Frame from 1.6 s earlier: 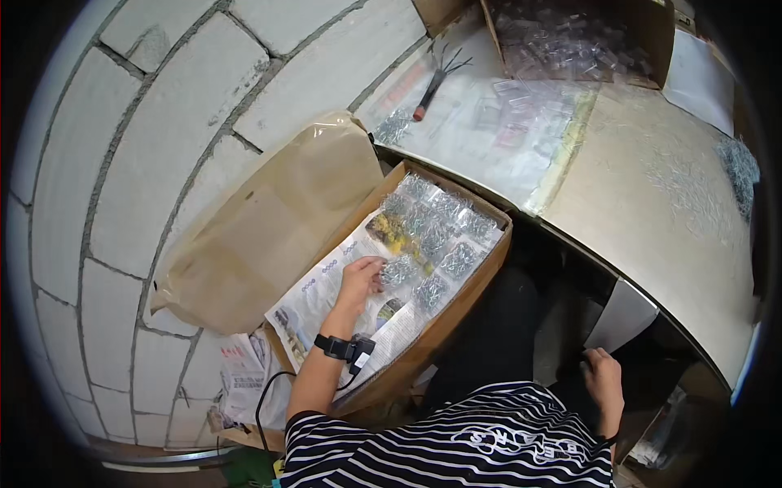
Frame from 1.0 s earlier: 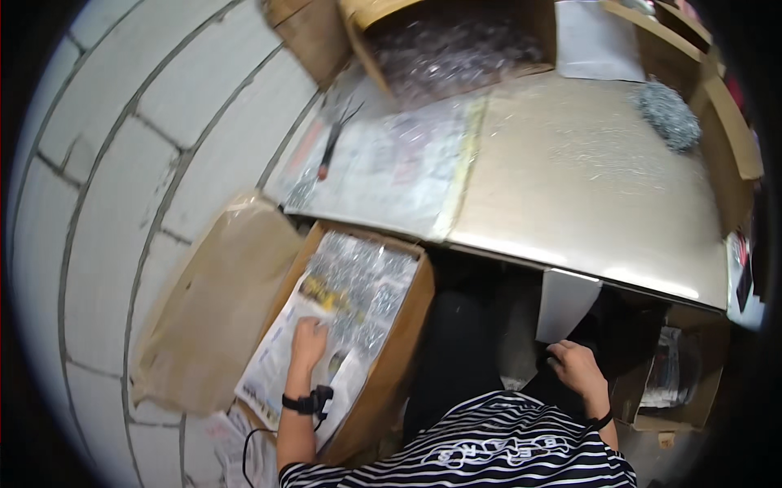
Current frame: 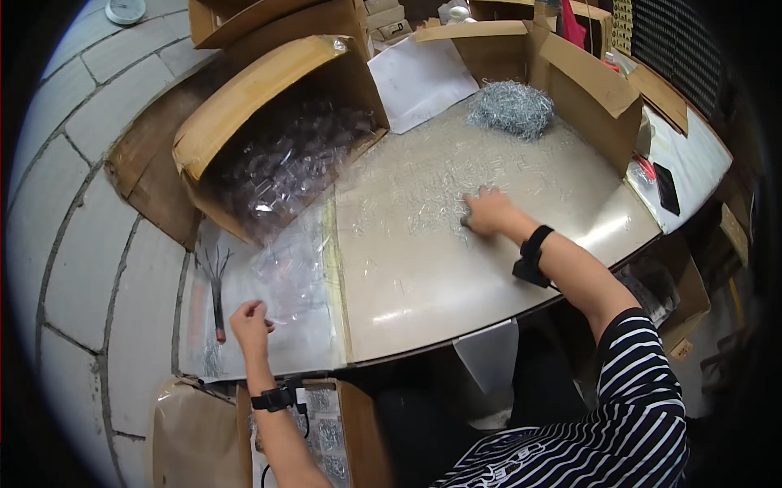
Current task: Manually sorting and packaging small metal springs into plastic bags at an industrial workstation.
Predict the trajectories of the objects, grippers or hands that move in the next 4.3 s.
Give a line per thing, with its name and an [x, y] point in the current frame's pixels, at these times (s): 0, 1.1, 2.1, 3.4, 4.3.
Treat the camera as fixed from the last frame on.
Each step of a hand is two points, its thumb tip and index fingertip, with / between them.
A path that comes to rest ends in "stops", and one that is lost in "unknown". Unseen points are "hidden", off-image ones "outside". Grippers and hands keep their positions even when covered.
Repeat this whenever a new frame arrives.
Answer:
small clear plastic box: [281, 311] [392, 307] [423, 338] [413, 392] [467, 408]
small clear plastic box: hidden [392, 307] [428, 334] [367, 305] [362, 292]
bunch of small metal wire clips: [470, 205] [497, 256] [494, 260] [494, 260] [470, 285]
left hand: [264, 305]/[264, 305] [369, 304]/[365, 302] [434, 339]/[409, 315] [394, 374]/[394, 368] [459, 396]/[466, 393]
right hand: [467, 221]/[468, 196] [495, 276]/[491, 256] [438, 324]/[441, 320] [387, 314]/[383, 302] [454, 297]/[447, 274]

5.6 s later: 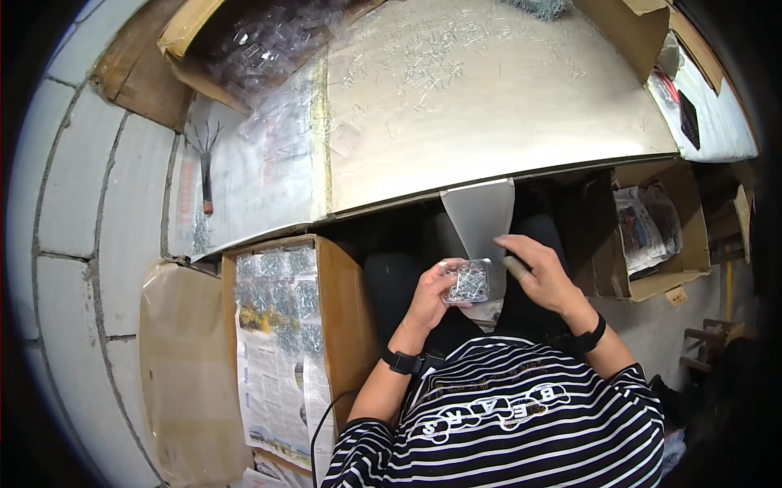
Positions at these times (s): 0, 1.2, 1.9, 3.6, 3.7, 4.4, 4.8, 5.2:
small clear plastic box: [468, 282] [439, 270] [224, 264] hidden hidden [264, 337] stops
small clear plastic box: [346, 139] [346, 139] hidden [356, 151] [357, 145] [458, 289] [487, 286] [485, 279]
bunch of small metal wire clips: [468, 282] [439, 271] [222, 265] hidden hidden hidden hidden hidden
bunch of small metal wire clips: [430, 59] [430, 59] [430, 59] [441, 84] [444, 91] [459, 134] [460, 144] [485, 267]
left hand: [454, 272]/[466, 263] [413, 247]/[438, 242] [204, 268]/[213, 265] [341, 149]/[336, 144] [341, 150]/[337, 142] [449, 276]/[452, 265] [470, 265]/[487, 252] [455, 252]/[479, 252]
right hand: [508, 264]/[501, 242] [454, 278]/[437, 241] [505, 245]/[490, 229] [431, 115]/[438, 87] [436, 121]/[445, 91] [454, 149]/[448, 119] [460, 183]/[455, 151] [460, 191]/[449, 163]

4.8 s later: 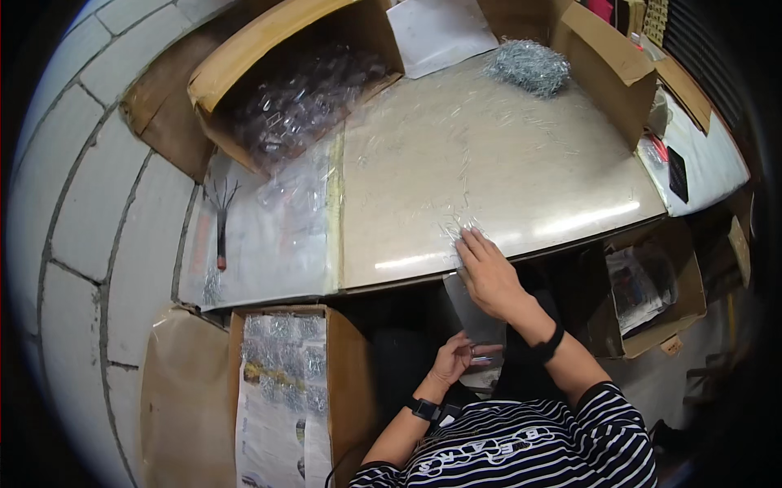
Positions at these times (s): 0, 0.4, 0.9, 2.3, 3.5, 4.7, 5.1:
small clear plastic box: [484, 356] [483, 349] [477, 355] [463, 345] [464, 330] [469, 340] [467, 341]
bunch of small metal wire clips: [463, 232] [483, 339] [477, 351] [464, 346] [464, 330] [469, 340] [467, 342]
left hand: [469, 337]/[486, 325] [455, 325]/[478, 324] [459, 325]/[477, 330] [450, 328]/[462, 318] [459, 366]/[448, 303] [444, 331]/[455, 321] [445, 331]/[459, 319]
right hand: [462, 265]/[458, 236] [461, 272]/[453, 247] [489, 351]/[476, 342] [483, 347]/[474, 317] [514, 312]/[514, 286] [487, 330]/[491, 333] [489, 333]/[495, 323]

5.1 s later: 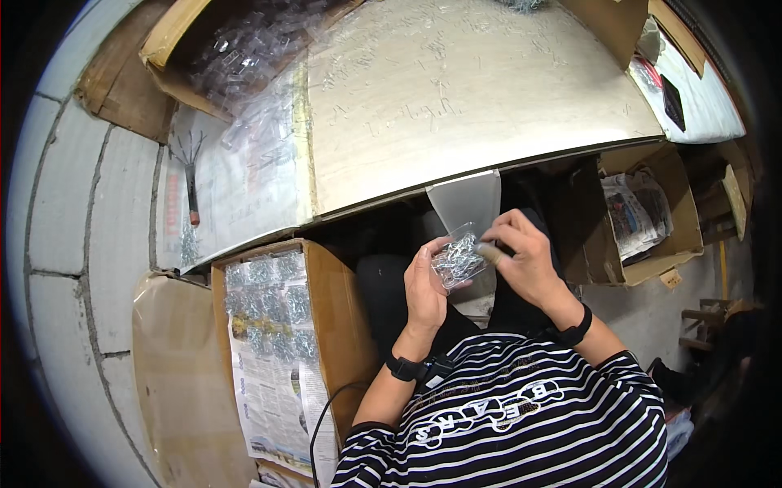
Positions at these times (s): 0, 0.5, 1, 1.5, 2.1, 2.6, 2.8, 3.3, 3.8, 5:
small clear plastic box: [459, 260] [467, 267] [452, 260] [459, 264] [459, 262] [455, 264] [452, 267] [453, 276] [428, 274] [480, 272]
bunch of small metal wire clips: [459, 260] [467, 266] [452, 259] [454, 265] [452, 268] [456, 263] [450, 268] [452, 274] [432, 275] [480, 273]
left hand: [433, 251]/[448, 237] [440, 254]/[455, 246] [421, 248]/[440, 239] [431, 250]/[447, 244] [429, 251]/[448, 244] [429, 252]/[448, 245] [427, 254]/[446, 248] [433, 253]/[448, 247] [425, 274]/[422, 261] [462, 248]/[477, 250]
right hand: [484, 250]/[489, 237] [483, 233]/[480, 229] [480, 259]/[479, 230] [465, 291]/[460, 279] [456, 298]/[454, 285] [459, 297]/[449, 285] [456, 294]/[446, 282] [454, 273]/[456, 264] [447, 96]/[448, 75] [531, 249]/[518, 231]

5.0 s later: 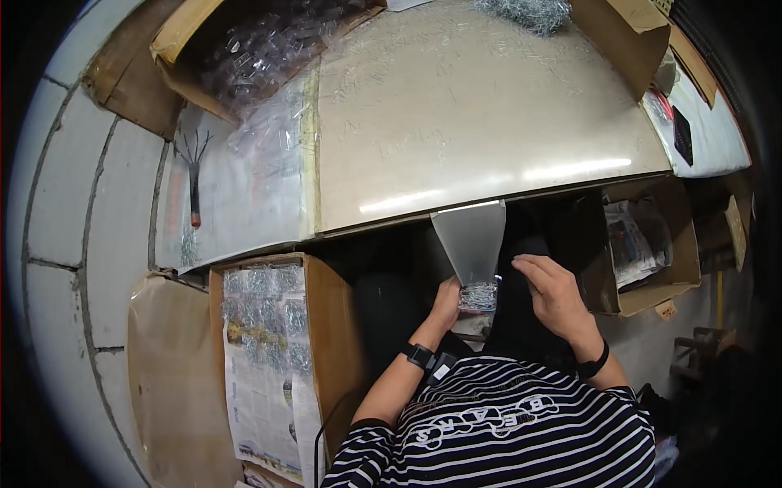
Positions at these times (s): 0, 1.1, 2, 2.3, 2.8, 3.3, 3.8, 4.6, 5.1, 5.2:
small clear plastic box: [478, 296] [213, 359] hidden hidden hidden hidden [233, 337] stops
small clear plastic box: hidden hidden hidden hidden [289, 168] [293, 183] [437, 217] [476, 299] [478, 294] [483, 293]
bunch of small metal wire clips: [478, 296] [218, 355] hidden hidden hidden hidden hidden hidden hidden hidden
bunch of small metal wire clips: hidden hidden hidden hidden [396, 73] [473, 139] [477, 127] [459, 155] [476, 288] [482, 291]
left hand: [462, 271]/[476, 274] [199, 361]/[207, 354] [241, 341]/[244, 350] [221, 282]/[224, 284] [290, 174]/[261, 161] [279, 188]/[274, 184] [426, 188]/[424, 178] [458, 272]/[473, 276] [457, 265]/[479, 269] [462, 268]/[482, 274]
right hand: [531, 281]/[519, 264] [473, 300]/[463, 293] [469, 310]/[455, 300] [492, 159]/[484, 143] [373, 85]/[380, 60] [476, 154]/[458, 128] [457, 186]/[453, 183] [440, 165]/[431, 139] [427, 150]/[421, 134] [394, 114]/[393, 104]

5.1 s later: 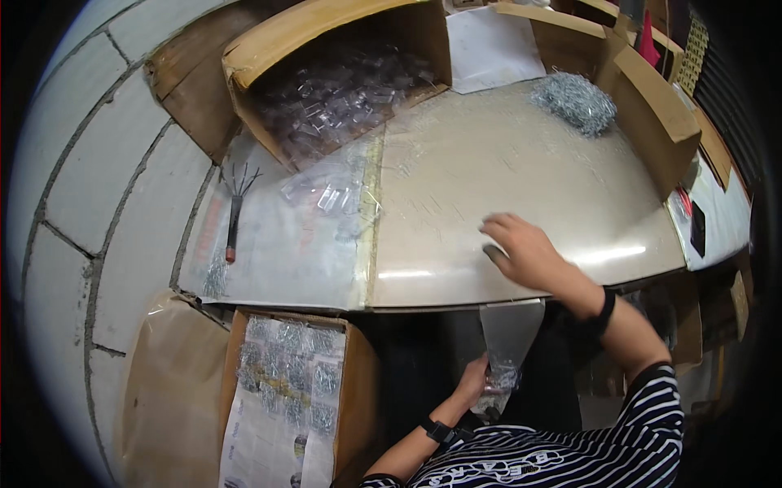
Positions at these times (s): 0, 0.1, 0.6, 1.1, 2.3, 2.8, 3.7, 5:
small clear plastic box: [500, 378] [504, 378] [509, 382] [501, 386] [470, 384] [455, 384] [499, 377] [482, 388]
bunch of small metal wire clips: [501, 373] [506, 376] [508, 380] [504, 384] [475, 386] [460, 387] [501, 378] [485, 391]
left hand: [486, 350]/[504, 355] [489, 354]/[506, 360] [498, 364]/[505, 375] [490, 362]/[504, 365] [460, 367]/[471, 365] [452, 377]/[455, 372] [487, 352]/[502, 354] [464, 368]/[479, 365]
right hand: [490, 248]/[486, 232] [460, 205]/[459, 194] [469, 248]/[446, 230] [493, 314]/[483, 289] [515, 366]/[509, 345] [568, 177]/[576, 159] [507, 333]/[503, 310] [507, 383]/[505, 370]

